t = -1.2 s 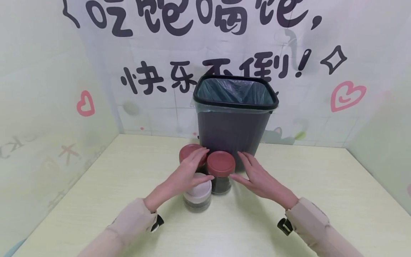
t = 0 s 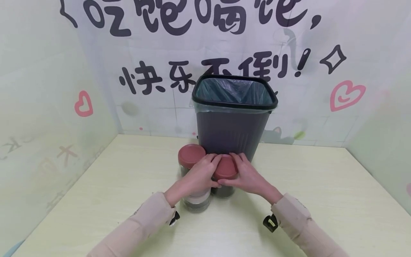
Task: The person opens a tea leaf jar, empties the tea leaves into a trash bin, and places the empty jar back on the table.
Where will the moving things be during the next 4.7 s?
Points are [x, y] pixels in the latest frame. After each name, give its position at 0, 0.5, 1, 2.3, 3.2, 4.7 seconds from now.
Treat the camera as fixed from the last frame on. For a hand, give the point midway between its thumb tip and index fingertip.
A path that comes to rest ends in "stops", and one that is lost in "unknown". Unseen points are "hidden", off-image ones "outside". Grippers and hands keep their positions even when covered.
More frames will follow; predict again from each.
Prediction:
clear glass jar: [224, 183] [229, 188] [232, 191] [234, 193] [229, 192] [228, 192]
red jar lid: [225, 166] [231, 169] [234, 172] [234, 175] [229, 174] [229, 175]
ribbed jar with white lid: [197, 198] [197, 198] [197, 198] [197, 198] [186, 191] [183, 190]
left hand: [217, 170] [226, 173] [226, 174] [229, 183] [225, 183] [221, 183]
right hand: [219, 167] [221, 171] [226, 172] [225, 175] [221, 174] [221, 173]

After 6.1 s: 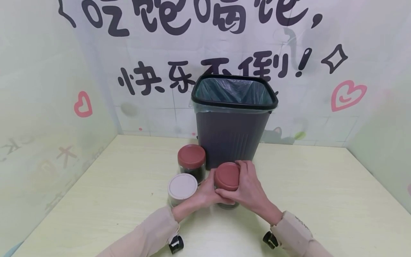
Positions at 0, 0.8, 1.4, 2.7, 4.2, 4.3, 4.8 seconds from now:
clear glass jar: [227, 193] [228, 193] [230, 187] [231, 187] [203, 146] [196, 139] [170, 108]
red jar lid: [228, 176] [230, 175] [254, 169] [263, 180] [266, 182] stops
left hand: [222, 183] [222, 184] [223, 185] [223, 188] [199, 147] [192, 139] [165, 108]
right hand: [220, 176] [223, 174] [245, 169] [256, 181] [273, 101] [273, 96] [266, 84]

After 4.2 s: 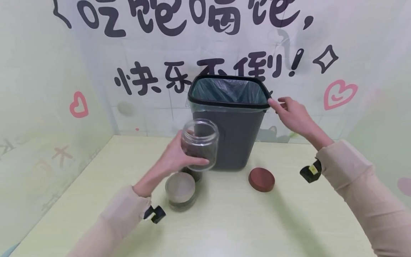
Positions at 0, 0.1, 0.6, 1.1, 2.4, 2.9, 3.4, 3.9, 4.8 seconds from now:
clear glass jar: [200, 145] [192, 138] [167, 107] [169, 91] [187, 73] [191, 72] [195, 71] [200, 68] [205, 66]
left hand: [195, 146] [188, 138] [162, 108] [162, 94] [176, 72] [181, 69] [184, 66] [189, 64] [201, 63]
right hand: [267, 100] [267, 95] [260, 84] [251, 96] [257, 99] stops

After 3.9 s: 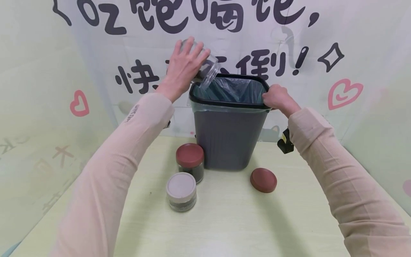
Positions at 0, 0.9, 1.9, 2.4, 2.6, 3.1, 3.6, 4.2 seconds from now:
clear glass jar: [202, 66] [207, 64] [211, 62] [214, 61] [215, 62] [219, 68] [219, 70] [218, 74]
left hand: [191, 62] [203, 62] [210, 59] [214, 61] [215, 63] [214, 69] stops

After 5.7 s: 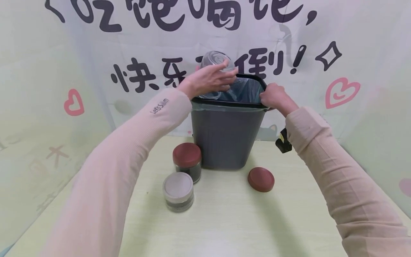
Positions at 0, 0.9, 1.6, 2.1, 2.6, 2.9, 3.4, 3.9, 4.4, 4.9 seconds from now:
clear glass jar: [217, 74] [214, 67] [204, 62] [194, 55] [173, 66] [172, 93] [205, 143] [230, 177] [238, 186] [242, 184]
left hand: [211, 76] [213, 71] [197, 62] [188, 58] [173, 67] [172, 95] [201, 144] [224, 178] [230, 187] [233, 185]

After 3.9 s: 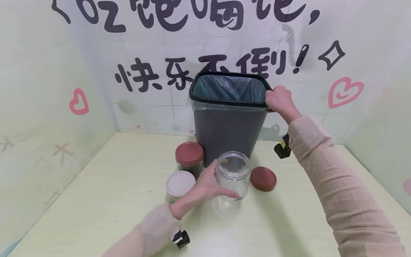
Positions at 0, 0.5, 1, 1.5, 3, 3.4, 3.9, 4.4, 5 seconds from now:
clear glass jar: [232, 176] [240, 185] [244, 183] [250, 180] [259, 168] stops
red jar lid: [263, 178] [263, 178] [263, 178] [267, 177] [274, 171] stops
left hand: [226, 177] [232, 186] [235, 184] [241, 182] [247, 175] [247, 174] [242, 153] [205, 138] [166, 159]
right hand: [264, 94] [264, 95] [265, 94] [265, 93] [265, 94] [264, 94] [261, 92] [269, 104] [233, 156]

